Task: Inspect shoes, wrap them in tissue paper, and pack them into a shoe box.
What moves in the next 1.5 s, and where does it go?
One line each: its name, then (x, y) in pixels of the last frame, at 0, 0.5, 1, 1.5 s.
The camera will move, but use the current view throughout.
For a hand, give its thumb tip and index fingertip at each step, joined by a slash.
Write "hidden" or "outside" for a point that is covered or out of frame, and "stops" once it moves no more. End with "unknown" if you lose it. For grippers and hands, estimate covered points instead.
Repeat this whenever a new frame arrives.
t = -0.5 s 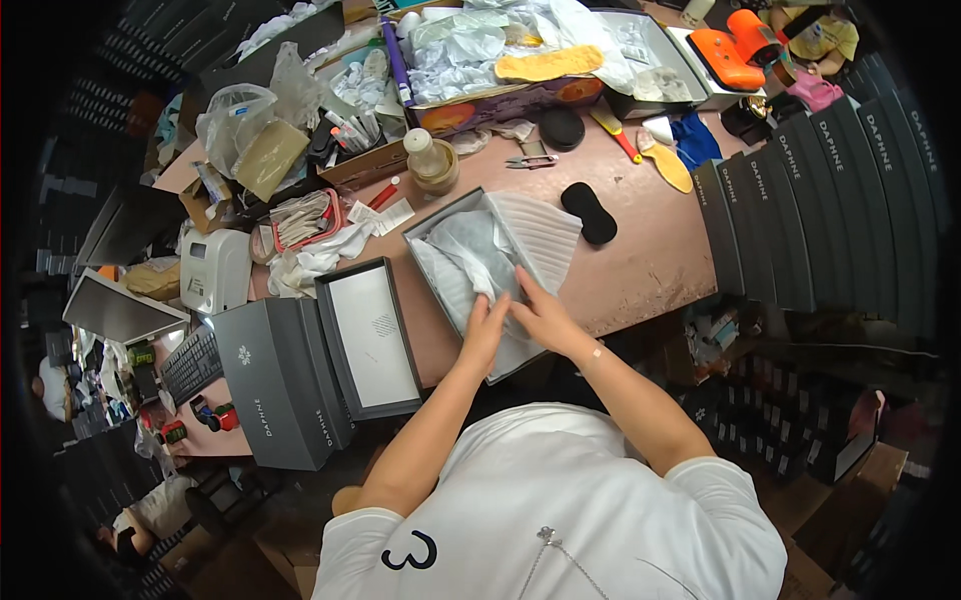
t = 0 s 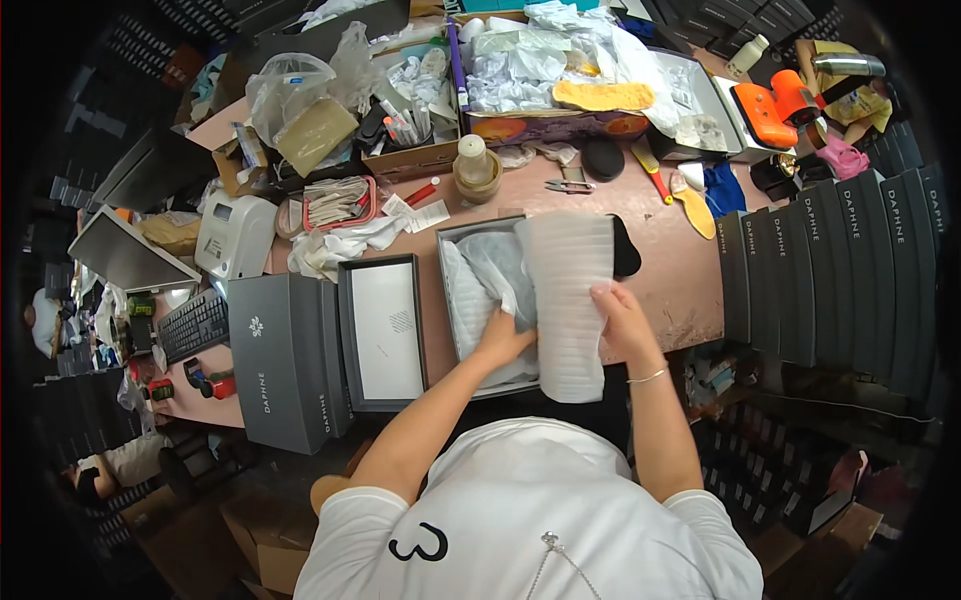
gray DAPHNE box lid: (381, 331) (385, 327) (515, 310) (489, 302)
white wrapping sheet: (571, 304) (491, 302) (444, 275) hidden
left hand: (535, 335)/(511, 298) (425, 364)/(414, 352) (458, 359)/(455, 338) (452, 326)/(452, 314)
right hand: (600, 285)/(581, 285) (472, 331)/(470, 277) (544, 310)/(555, 275) (507, 295)/(526, 273)

